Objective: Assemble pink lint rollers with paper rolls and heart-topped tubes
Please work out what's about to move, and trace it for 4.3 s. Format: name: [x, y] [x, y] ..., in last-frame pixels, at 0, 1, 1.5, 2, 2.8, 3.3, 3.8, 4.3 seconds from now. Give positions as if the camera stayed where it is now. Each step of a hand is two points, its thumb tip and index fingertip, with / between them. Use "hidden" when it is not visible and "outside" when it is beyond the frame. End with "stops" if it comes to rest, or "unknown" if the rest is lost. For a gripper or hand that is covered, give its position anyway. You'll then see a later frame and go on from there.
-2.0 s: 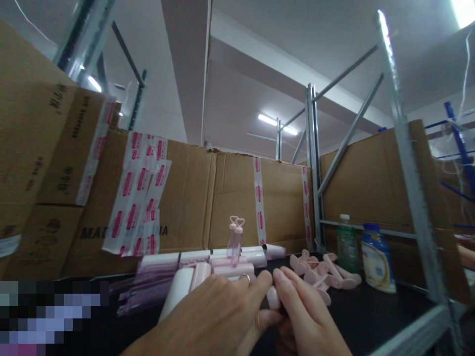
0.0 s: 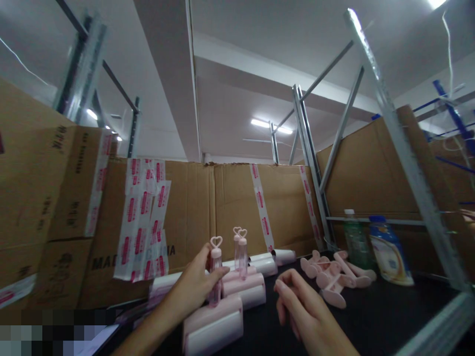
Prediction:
pink lint roller with clear tube handle: [213, 322] [265, 286] [274, 273] [268, 273] stops
pink heart-topped cap: [216, 248] [277, 214] [267, 229] stops
translucent purple roller cover: [215, 338] [269, 296] [277, 278] [273, 280] stops
white paper roll: [284, 257] [284, 257] [284, 257] [284, 257] [281, 253] [285, 265] [245, 331] [244, 330]
left hand: [227, 266]/[224, 247] [205, 236]/[201, 251] [197, 261]/[197, 265] [196, 266]/[198, 267] [196, 270]/[199, 269] [211, 263]/[212, 272] outside/[262, 308] [254, 317]/[241, 276]
right hand: [278, 281]/[276, 299] [265, 256]/[267, 268] [268, 256]/[271, 254] [278, 247]/[279, 245] [281, 254]/[280, 249] [295, 260]/[295, 261] [263, 328]/[248, 314] [252, 306]/[252, 292]

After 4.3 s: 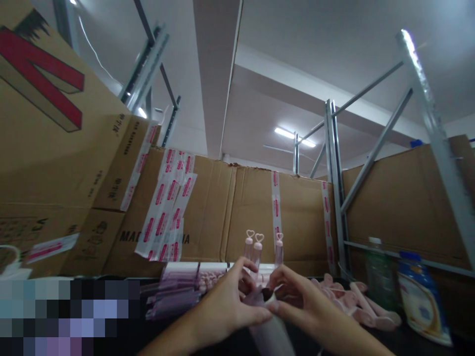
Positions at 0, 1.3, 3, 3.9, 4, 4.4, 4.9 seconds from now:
white paper roll: [271, 326] [302, 323] [268, 334] [268, 334] [268, 334] [268, 334] [266, 343]
translucent purple roller cover: hidden [269, 313] [223, 315] [222, 321] stops
left hand: [269, 321]/[258, 277] [269, 334]/[295, 299] [262, 282]/[260, 271] [263, 291]/[262, 290] [263, 291]/[263, 290] [262, 291]/[263, 289] [260, 284]/[261, 287]
right hand: [269, 308]/[269, 295] [304, 301]/[300, 295] unknown

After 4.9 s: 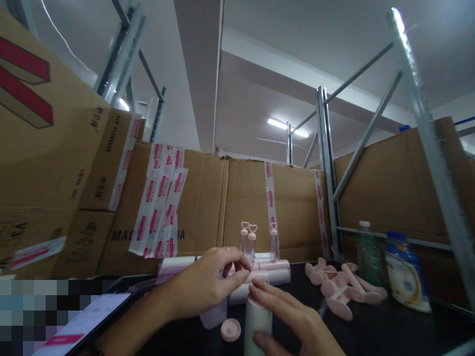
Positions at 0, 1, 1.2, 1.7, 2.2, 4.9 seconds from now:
white paper roll: [258, 327] [229, 308] [229, 309] [227, 309] [229, 306] [270, 302]
round pink end cap: [259, 296] [236, 271] [235, 272] [232, 272] [233, 273] hidden
translucent purple roller cover: [214, 311] [211, 302] [211, 302] [209, 302] [211, 300] [220, 290]
left hand: [251, 273]/[253, 276] [217, 276]/[223, 262] [215, 276]/[221, 262] [215, 275]/[220, 263] [218, 276]/[222, 262] [273, 287]/[271, 292]
right hand: [258, 342]/[246, 294] [230, 296]/[227, 276] [230, 296]/[227, 275] [229, 298]/[223, 274] [228, 298]/[224, 279] unknown

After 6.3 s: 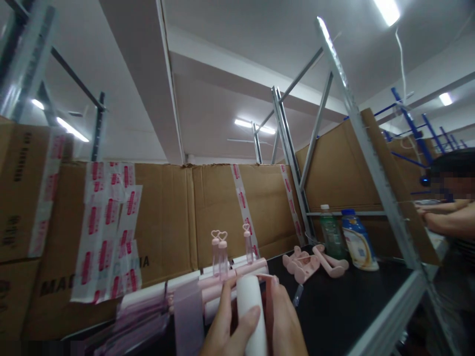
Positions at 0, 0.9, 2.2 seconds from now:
white paper roll: [251, 314] [251, 317] [265, 304]
translucent purple roller cover: [189, 318] [189, 318] [190, 297]
pink roller frame: [269, 307] [268, 313] [286, 298]
left hand: [253, 302]/[240, 280] [263, 323]/[258, 289] [212, 275]/[207, 271]
right hand: [274, 279]/[260, 284] [267, 280]/[261, 301] [260, 274]/[255, 297]

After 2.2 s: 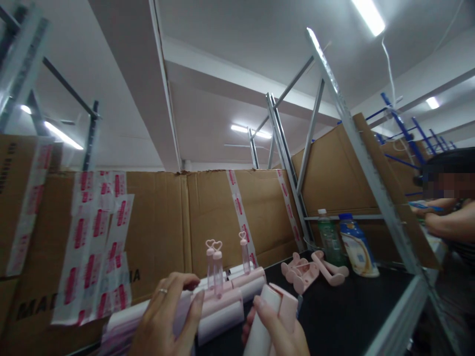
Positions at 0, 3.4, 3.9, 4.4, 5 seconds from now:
white paper roll: [262, 322] outside outside outside outside
pink roller frame: [285, 314] [239, 350] [239, 350] [236, 348] outside
clear purple tube: hidden hidden hidden [156, 322] [218, 325]
left hand: [204, 294]/[199, 289] outside/[141, 353] outside/[146, 348] [158, 327]/[155, 327] [219, 324]/[220, 314]

